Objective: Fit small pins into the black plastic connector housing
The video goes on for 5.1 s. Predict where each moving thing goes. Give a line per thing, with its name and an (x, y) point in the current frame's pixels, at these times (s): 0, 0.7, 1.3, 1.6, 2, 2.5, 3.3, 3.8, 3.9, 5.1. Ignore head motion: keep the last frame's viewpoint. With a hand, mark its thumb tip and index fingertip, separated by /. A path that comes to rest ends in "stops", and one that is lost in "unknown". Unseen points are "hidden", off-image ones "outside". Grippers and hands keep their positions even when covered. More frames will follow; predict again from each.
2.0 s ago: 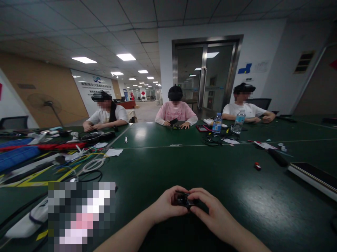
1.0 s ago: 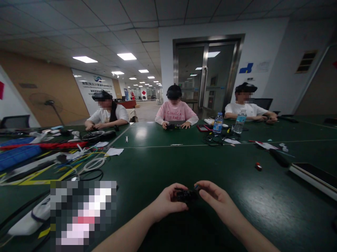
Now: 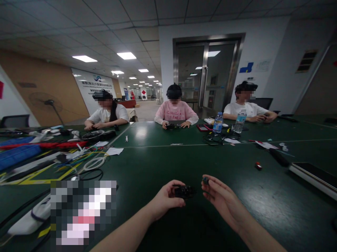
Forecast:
small black pin insert: (205, 181) (202, 183) (190, 200) (189, 201) (189, 198) stops
left hand: (185, 205)/(184, 187) (186, 207)/(186, 190) (188, 212)/(188, 193) (189, 211)/(188, 194) (186, 206)/(184, 190) (185, 206)/(185, 189) stops
right hand: (209, 180)/(204, 176) (204, 185)/(200, 179) (192, 205)/(188, 198) (193, 206)/(187, 199) (194, 204)/(188, 189) (194, 203)/(187, 198) (193, 203)/(188, 193) (194, 202)/(188, 192) (194, 203)/(189, 189) (194, 200)/(188, 193)

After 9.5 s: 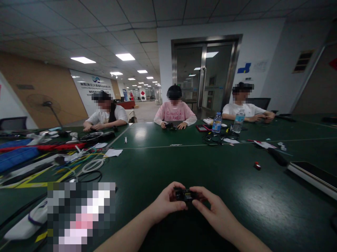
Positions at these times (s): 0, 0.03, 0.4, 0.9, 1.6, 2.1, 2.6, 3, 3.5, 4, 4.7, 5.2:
small black pin insert: (189, 197) (189, 197) (188, 197) (188, 198) (188, 199) (190, 200) (189, 200) (189, 201) (189, 200) (190, 200) (190, 201) (196, 191)
right hand: (194, 202)/(188, 191) (194, 202)/(188, 191) (194, 202)/(188, 191) (193, 202)/(188, 191) (193, 202)/(187, 192) (193, 205)/(188, 195) (193, 205)/(187, 199) (193, 206)/(187, 199) (193, 205)/(187, 199) (193, 207)/(188, 199) (193, 206)/(188, 199) (197, 195)/(194, 188)

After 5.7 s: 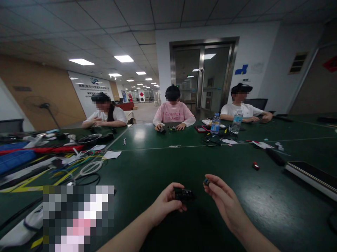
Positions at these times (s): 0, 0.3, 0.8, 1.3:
small black pin insert: (206, 182) (208, 181) (206, 182) (188, 202)
right hand: (209, 183)/(206, 177) (211, 180)/(207, 175) (209, 182)/(204, 177) (192, 207)/(186, 200)

